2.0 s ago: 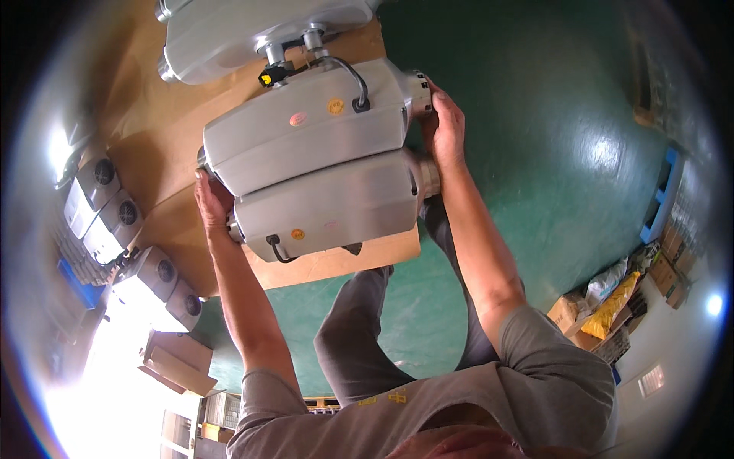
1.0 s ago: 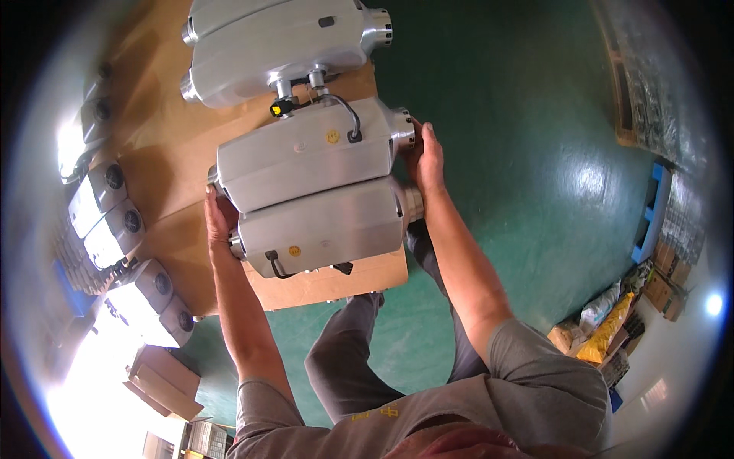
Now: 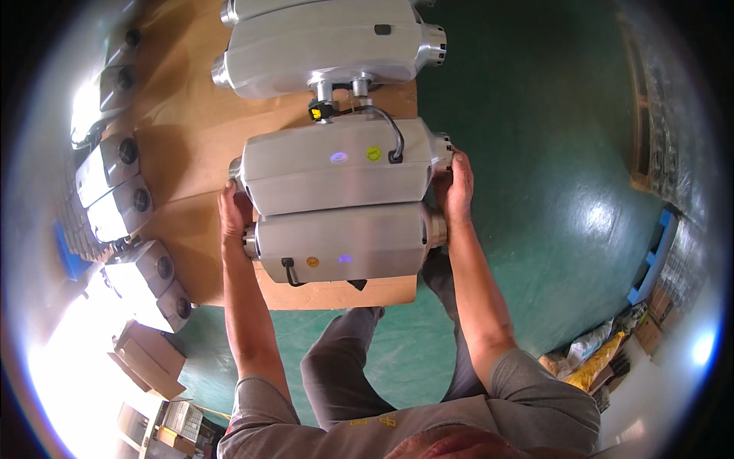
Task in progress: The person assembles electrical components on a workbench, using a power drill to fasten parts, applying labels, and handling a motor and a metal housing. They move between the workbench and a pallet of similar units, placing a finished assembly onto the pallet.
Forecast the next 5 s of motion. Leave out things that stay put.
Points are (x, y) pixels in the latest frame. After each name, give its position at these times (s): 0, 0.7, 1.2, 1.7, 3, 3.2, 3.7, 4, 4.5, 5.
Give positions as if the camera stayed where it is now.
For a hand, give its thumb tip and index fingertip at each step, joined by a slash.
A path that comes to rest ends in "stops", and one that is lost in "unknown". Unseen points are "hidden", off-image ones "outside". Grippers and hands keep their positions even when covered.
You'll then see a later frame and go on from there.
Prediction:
silver heater assembly with black cable: (338, 166) (315, 162) stops
left hand: (228, 180)/(250, 170) (195, 206)/(213, 197) (336, 402)/(338, 402) (388, 397)/(390, 387) (499, 180)/(484, 181) (485, 89)/(474, 95) unknown
right hand: (460, 157)/(445, 143) (470, 163)/(460, 160) (524, 331)/(526, 331) (582, 320)/(578, 317) (660, 109)/(656, 111) (652, 94)/(650, 96) unknown

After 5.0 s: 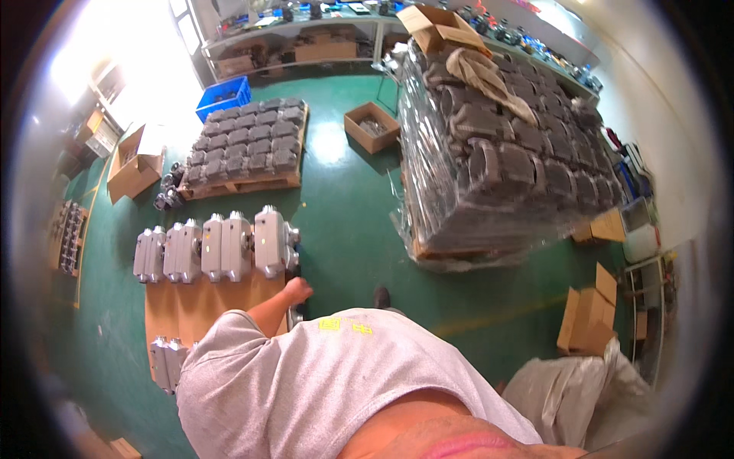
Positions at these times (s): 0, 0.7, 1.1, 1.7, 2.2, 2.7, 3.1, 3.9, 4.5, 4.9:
silver metal housing: hidden (415, 57) (415, 57) (415, 57) (415, 57) (421, 59) (419, 58) (400, 36) (387, 16) (394, 21)
clear plastic bag: hidden (416, 57) (416, 57) (416, 57) (416, 57) (424, 65) (423, 69) (405, 56) (360, 38) (384, 32)
left hand: (313, 295)/(310, 295) (291, 218)/(290, 222) (283, 125)/(283, 129) (282, 118)/(280, 121) (295, 46)/(294, 49) (321, 37)/(320, 40) (333, 35)/(332, 38) (381, 24)/(378, 31) (341, 25)/(342, 27) (376, 24)/(378, 27)
right hand: (433, 344)/(433, 344) (416, 215)/(421, 217) (392, 175)/(394, 180) (379, 75)/(381, 79) (392, 62)/(389, 73) (403, 77)/(400, 80) (405, 77)/(403, 81) (412, 46)/(413, 52) (408, 25)/(409, 28) (417, 23)/(419, 26)

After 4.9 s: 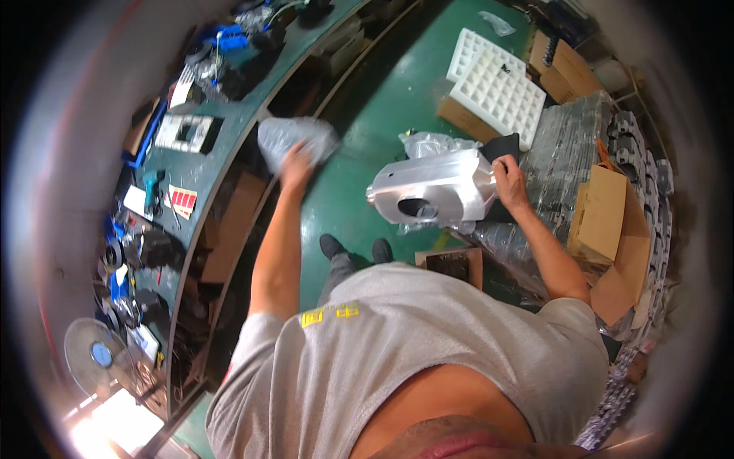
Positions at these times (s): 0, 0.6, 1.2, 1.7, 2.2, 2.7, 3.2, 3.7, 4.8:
silver metal housing: (434, 190) (384, 201) (218, 189) (137, 177) (147, 151) (159, 146) stops
clear plastic bag: (296, 140) (365, 127) (365, 127) hidden hidden hidden hidden hidden hidden
sheet of round holographic stickers: (182, 88) (182, 88) (182, 88) (182, 88) (182, 88) (182, 88) (182, 88) (182, 88) (142, 140)
left hand: (304, 166)/(306, 162) (313, 211)/(336, 217) (213, 254)/(235, 243) (168, 231)/(179, 226) (186, 170)/(188, 183) (204, 170)/(206, 181) (178, 195)/(180, 198) (153, 178)/(154, 180) (149, 141)/(148, 140)
right hand: (497, 163)/(497, 163) (451, 151)/(450, 156) (224, 108)/(229, 115) (200, 127)/(205, 114) (215, 146)/(214, 142) (223, 138)/(220, 142) (226, 139)/(226, 142) (190, 105)/(200, 102) (150, 126)/(145, 122)

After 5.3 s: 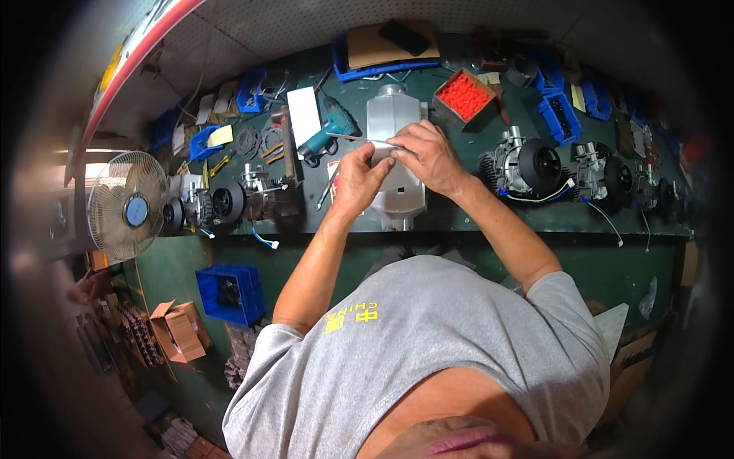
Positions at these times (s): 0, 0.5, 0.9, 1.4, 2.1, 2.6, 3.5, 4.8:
sheet of round holographic stickers: (373, 145) (378, 153) (396, 138) (396, 169) (353, 164) (347, 204) (348, 202) (365, 75)
long white sheet with oval stickers: (304, 117) (304, 117) (304, 117) (304, 117) (304, 117) (304, 117) (304, 117) (316, 107)
left hand: (392, 162)/(388, 161) (390, 163)/(387, 158) (386, 168)/(388, 126) (390, 176)/(390, 135) (357, 168)/(355, 160) (348, 201)/(345, 192) (352, 202)/(349, 193) (307, 124)/(303, 120)
right hand: (401, 154)/(395, 142) (401, 145)/(395, 144) (407, 129)/(404, 128) (399, 133)/(398, 119) (411, 149)/(419, 133) (406, 167)/(415, 157) (410, 166)/(418, 157) (440, 180)/(444, 180)

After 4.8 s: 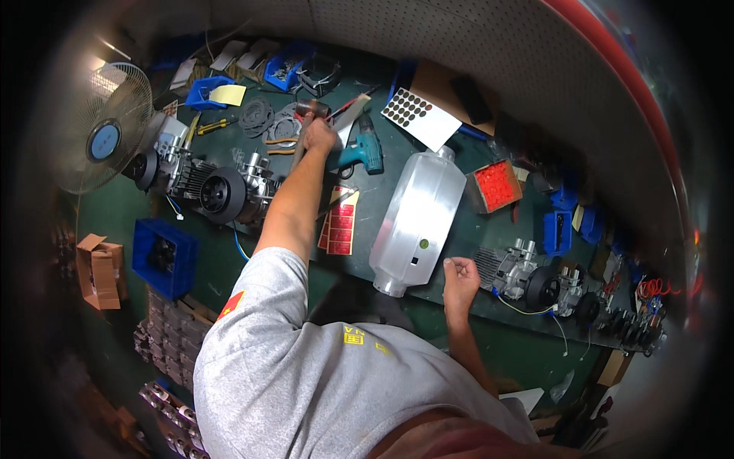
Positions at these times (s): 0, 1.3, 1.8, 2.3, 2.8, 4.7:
long white sheet with oval stickers: (347, 118) (389, 187) (402, 166) (419, 189) (415, 191) (380, 179)
left hand: (328, 130)/(325, 123) (413, 224)/(411, 218) (416, 222)/(404, 192) (417, 231)/(427, 214) (414, 233)/(426, 221) (396, 224)/(392, 223)
right hand: (448, 261)/(451, 262) (421, 236)/(426, 224) (440, 221)/(431, 223) (441, 223)/(440, 212) (436, 221)/(444, 199) (437, 219)/(450, 203)

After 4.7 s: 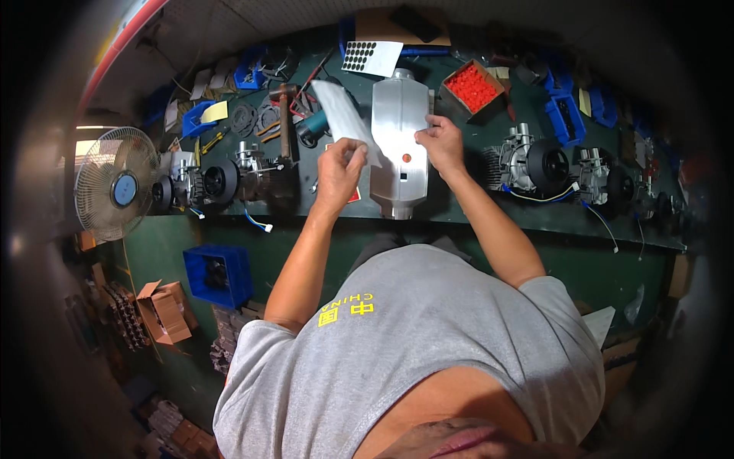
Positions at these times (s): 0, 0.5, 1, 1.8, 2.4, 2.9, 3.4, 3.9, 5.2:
long white sheet with oval stickers: (344, 119) (330, 141) (333, 142) (310, 106) (305, 78) stops
sheet of red labels: (353, 193) (353, 193) (353, 193) (353, 193) (353, 193) (353, 193) (314, 216) (313, 188) (359, 240)
left hand: (365, 147)/(364, 149) (348, 165)/(349, 168) (350, 168)/(350, 170) (331, 128)/(323, 117) (375, 198)/(376, 193) (392, 205)/(398, 213) (366, 205)/(348, 198) (355, 180)/(342, 181) (359, 191)/(360, 185)
right hand: (413, 133)/(423, 116) (411, 132)/(421, 121) (410, 131)/(420, 123) (435, 140)/(442, 143) (388, 220)/(403, 213) (403, 209)/(403, 207) (422, 204)/(402, 210) (430, 236)/(426, 234) (396, 207)/(398, 206)

